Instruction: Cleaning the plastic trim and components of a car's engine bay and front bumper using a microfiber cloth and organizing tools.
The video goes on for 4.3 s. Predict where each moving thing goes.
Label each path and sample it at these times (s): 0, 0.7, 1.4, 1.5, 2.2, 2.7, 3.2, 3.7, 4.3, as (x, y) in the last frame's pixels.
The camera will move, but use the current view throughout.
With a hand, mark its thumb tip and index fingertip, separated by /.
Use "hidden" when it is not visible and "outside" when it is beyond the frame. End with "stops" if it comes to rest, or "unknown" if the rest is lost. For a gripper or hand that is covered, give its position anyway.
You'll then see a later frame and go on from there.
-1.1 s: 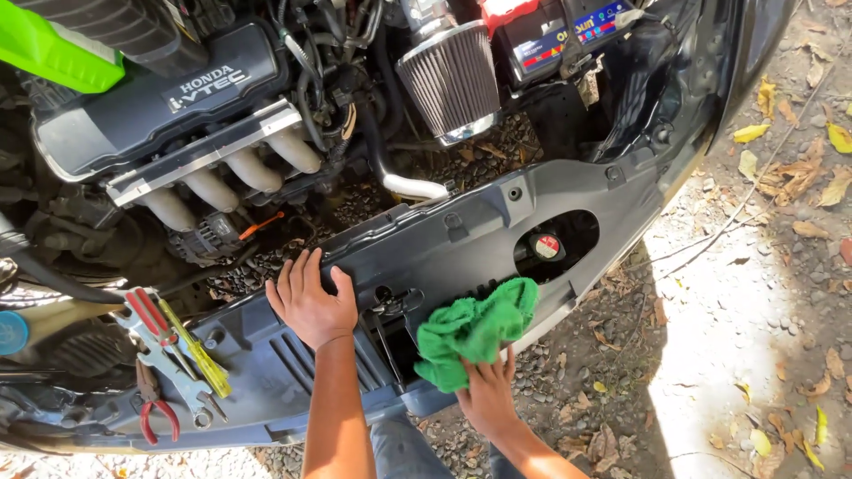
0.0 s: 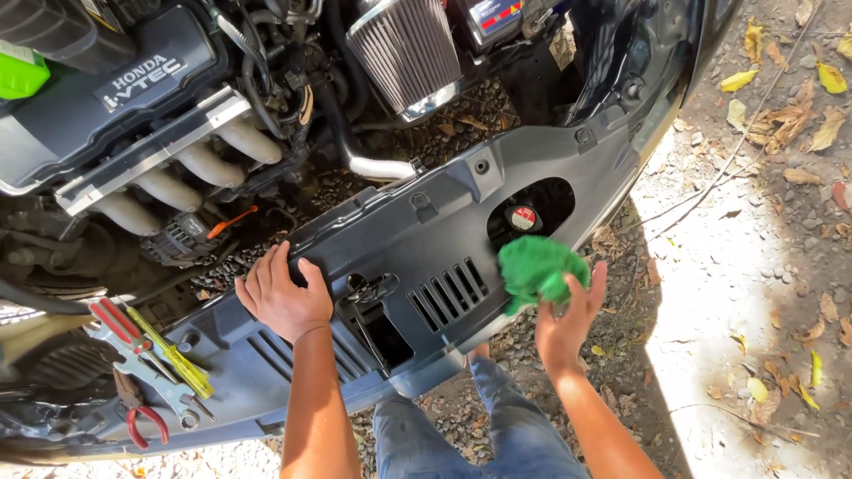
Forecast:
green microfiber cloth: (541, 270) (637, 153) (599, 133) (541, 140) (517, 146) (540, 265) (571, 211) (630, 158) (629, 150)
right hand: (552, 273)/(596, 255) (666, 153)/(668, 149) (579, 142)/(591, 151) (522, 167)/(541, 159) (523, 155)/(524, 142) (509, 282)/(553, 261) (561, 216)/(598, 195) (647, 161)/(657, 158) (648, 154)/(659, 155)

